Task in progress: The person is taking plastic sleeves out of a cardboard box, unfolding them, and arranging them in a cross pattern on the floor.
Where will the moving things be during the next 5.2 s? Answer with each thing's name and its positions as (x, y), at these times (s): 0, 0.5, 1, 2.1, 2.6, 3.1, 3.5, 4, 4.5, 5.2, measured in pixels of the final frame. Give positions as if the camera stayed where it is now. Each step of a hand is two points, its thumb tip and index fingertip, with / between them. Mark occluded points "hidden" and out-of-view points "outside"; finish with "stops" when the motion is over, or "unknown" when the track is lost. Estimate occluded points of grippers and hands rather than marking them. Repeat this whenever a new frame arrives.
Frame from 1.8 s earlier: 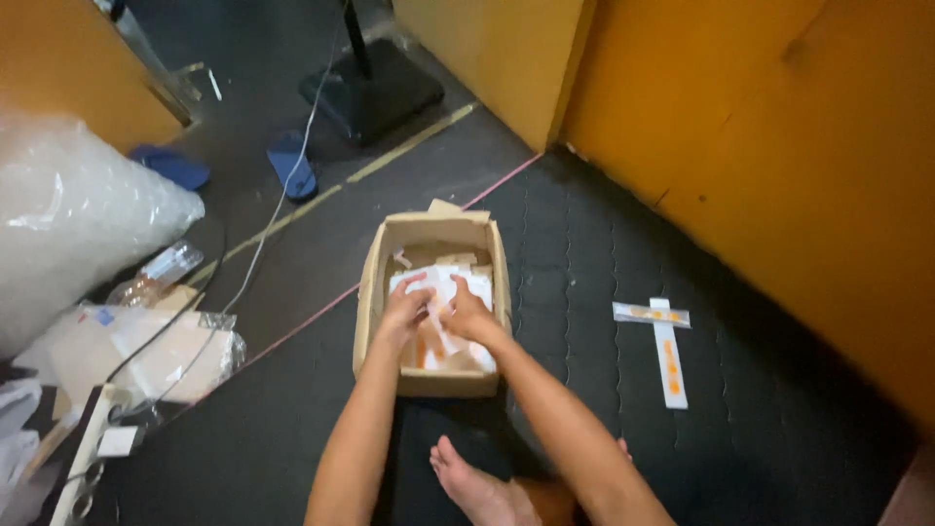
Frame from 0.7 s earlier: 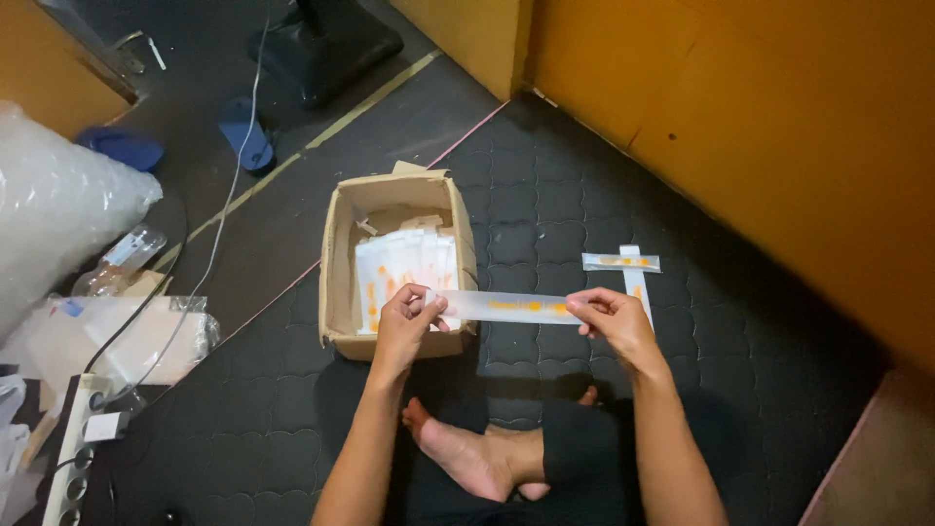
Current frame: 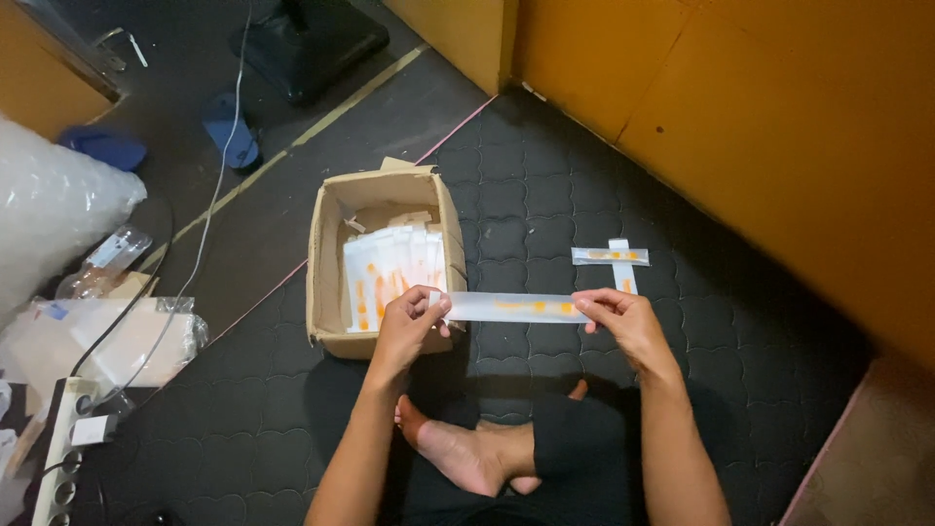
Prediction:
translucent plastic sleeve with orange print: (513, 307) (520, 305) (526, 298) (536, 306) (536, 333) (531, 333) (533, 334) (515, 290) (526, 294) (521, 308)
left hand: (449, 303)/(448, 300) (449, 299)/(452, 294) (454, 305)/(454, 297) (466, 325)/(465, 317) (533, 409)/(527, 407) (529, 409)/(522, 407) (530, 411)/(523, 409) (455, 336)/(449, 337) (445, 305)/(448, 303) (452, 297)/(441, 315)
right hand: (578, 304)/(576, 294) (589, 307)/(585, 297) (591, 307)/(591, 300) (604, 297)/(607, 291) (546, 257)/(541, 248) (544, 259)/(538, 251) (544, 259)/(538, 252) (581, 257)/(580, 247) (596, 297)/(598, 286) (594, 315)/(594, 310)

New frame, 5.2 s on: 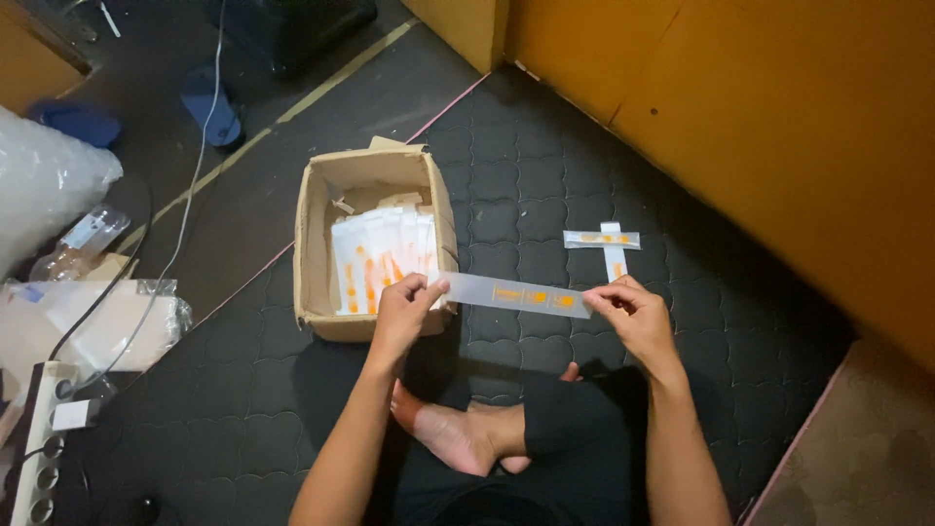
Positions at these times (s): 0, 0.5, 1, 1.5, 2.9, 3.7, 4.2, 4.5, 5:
translucent plastic sleeve with orange print: (514, 295) (513, 296) (509, 307) (502, 331) (520, 298) (515, 286) (527, 282) (534, 276) (545, 266)
left hand: (445, 283)/(433, 302) (454, 278)/(451, 286) (455, 278)/(455, 280) (505, 286)/(513, 263) (518, 361)/(514, 352) (505, 225)/(502, 238) (514, 234)/(514, 232) (521, 254)/(500, 217) (546, 282)/(542, 225)
right hand: (587, 302)/(587, 296) (587, 310)/(583, 308) (569, 329)/(563, 313) (502, 306)/(499, 306) (515, 251)/(513, 254) (527, 327)/(525, 324) (544, 328)/(540, 323) (551, 317)/(546, 315) (551, 314)/(547, 312)

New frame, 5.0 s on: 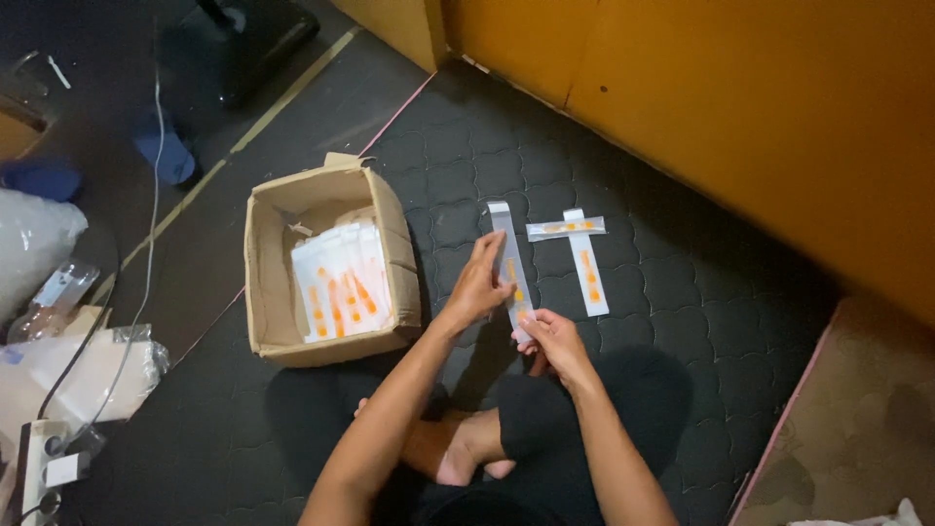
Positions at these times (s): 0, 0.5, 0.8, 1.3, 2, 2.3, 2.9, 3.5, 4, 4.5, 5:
translucent plastic sleeve with orange print: (513, 273) (521, 265) (529, 261) (552, 272) (585, 261) (587, 261) (575, 256) stops
narrow plastic sleeve with orange print: (565, 228) (567, 220) (559, 220) (564, 210) (583, 218) (574, 215) (564, 219) (573, 223) stops
translucent plastic sleeve with orange print: hidden hidden hidden hidden hidden hidden hidden hidden (383, 276) (383, 273) (353, 247)
left hand: (512, 291)/(503, 234) (521, 280)/(511, 227) (525, 274)/(520, 224) (555, 288)/(546, 245) (576, 266)/(573, 235) (579, 264)/(582, 249) (567, 251)/(563, 243) (348, 245)/(341, 243) (382, 258)/(376, 264) (376, 259)/(376, 265) (326, 229)/(329, 230)
right hand: (525, 321)/(522, 318) (566, 240)/(564, 232) (573, 230)/(567, 215) (575, 231)/(576, 213) (593, 233)/(594, 221) (588, 230)/(585, 217) (565, 223)/(569, 208) (341, 249)/(336, 240) (377, 275)/(394, 266) (380, 277)/(395, 265) (360, 251)/(367, 251)

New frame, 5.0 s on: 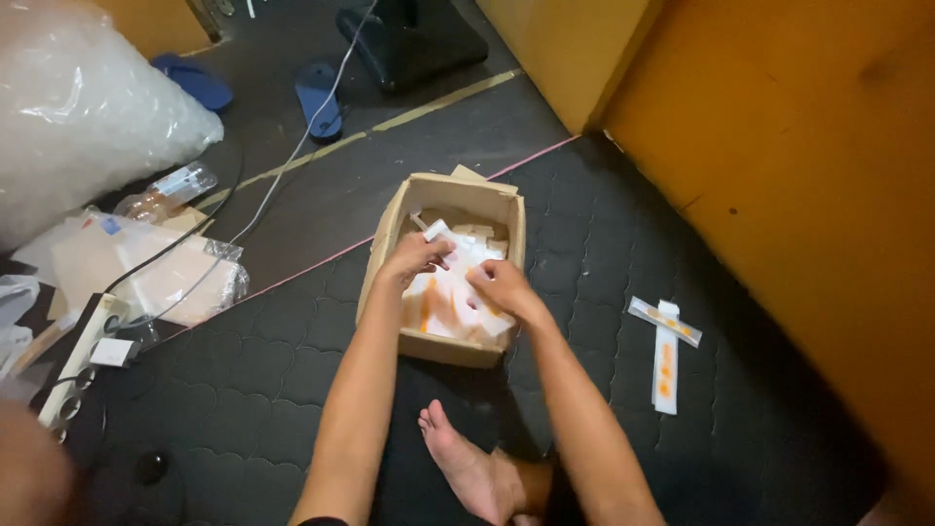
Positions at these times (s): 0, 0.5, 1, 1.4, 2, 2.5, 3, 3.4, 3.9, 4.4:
translucent plastic sleeve with orange print: (465, 273) (547, 350) (575, 368) (577, 367) (579, 363) (590, 357) (591, 363) (589, 364) (599, 363) (596, 387)
left hand: (449, 249)/(448, 249) (499, 318)/(498, 335) (509, 345)/(511, 355) (518, 346)/(520, 357) (516, 341)/(509, 354) (511, 337)/(533, 328) (532, 346)/(530, 315) (531, 345)/(530, 321) (526, 384)/(526, 375) (570, 460)/(561, 454)
right hand: (472, 281)/(474, 281) (589, 373)/(586, 366) (643, 387)/(638, 379) (648, 385)/(643, 376) (657, 383)/(648, 376) (666, 378)/(660, 372) (656, 394)/(674, 363) (654, 396)/(663, 374) (665, 350)/(671, 340) (627, 319)/(637, 314)

